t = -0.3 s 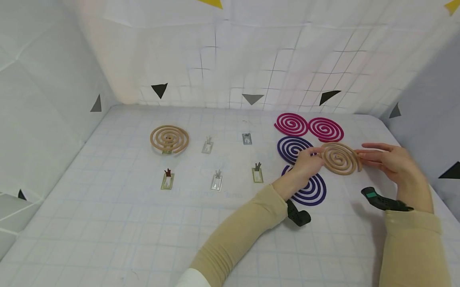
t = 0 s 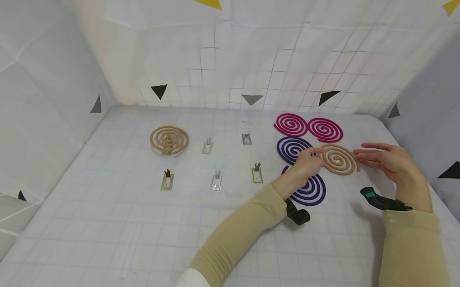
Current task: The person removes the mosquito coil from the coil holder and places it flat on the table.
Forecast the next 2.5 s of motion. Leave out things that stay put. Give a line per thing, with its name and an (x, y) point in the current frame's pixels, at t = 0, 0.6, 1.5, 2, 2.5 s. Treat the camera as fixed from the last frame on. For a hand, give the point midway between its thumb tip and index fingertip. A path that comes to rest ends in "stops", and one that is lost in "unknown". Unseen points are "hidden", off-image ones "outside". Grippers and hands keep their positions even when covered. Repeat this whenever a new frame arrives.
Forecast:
left hand: (331, 157) (330, 158) (330, 158) (331, 156) (293, 152)
right hand: (362, 146) (361, 144) (362, 144) (361, 138) (328, 117)

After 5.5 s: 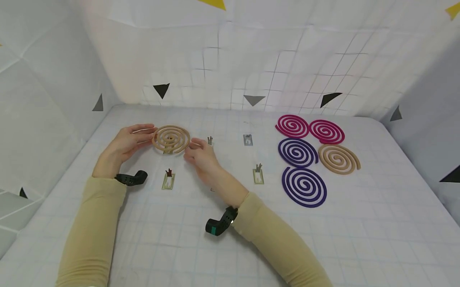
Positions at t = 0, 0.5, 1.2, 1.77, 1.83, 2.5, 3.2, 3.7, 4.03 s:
tan mosquito coil: (171, 138) (172, 139) (173, 136) (178, 127) (179, 125) (192, 118) (202, 121) (230, 131) (260, 131)
left hand: (157, 130) (158, 131) (158, 129) (163, 121) (164, 120) (174, 113) (186, 119) (214, 125) (242, 125)
right hand: (193, 146) (193, 143) (193, 141) (201, 131) (203, 129) (217, 116) (228, 116) (257, 126) (284, 126)

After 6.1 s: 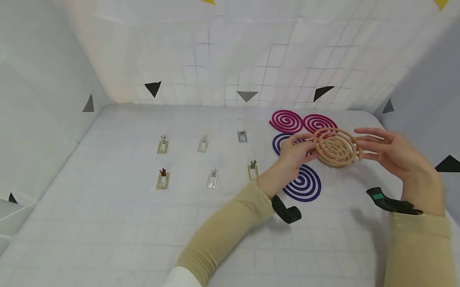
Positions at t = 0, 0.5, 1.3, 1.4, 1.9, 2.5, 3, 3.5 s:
tan mosquito coil: (336, 147) (340, 163) (345, 181) (346, 182) (347, 185) (346, 186) stops
left hand: (319, 139) (326, 159) (329, 170) stops
right hand: (362, 137) (364, 153) (366, 170) (366, 171) (368, 176) (365, 174) stops

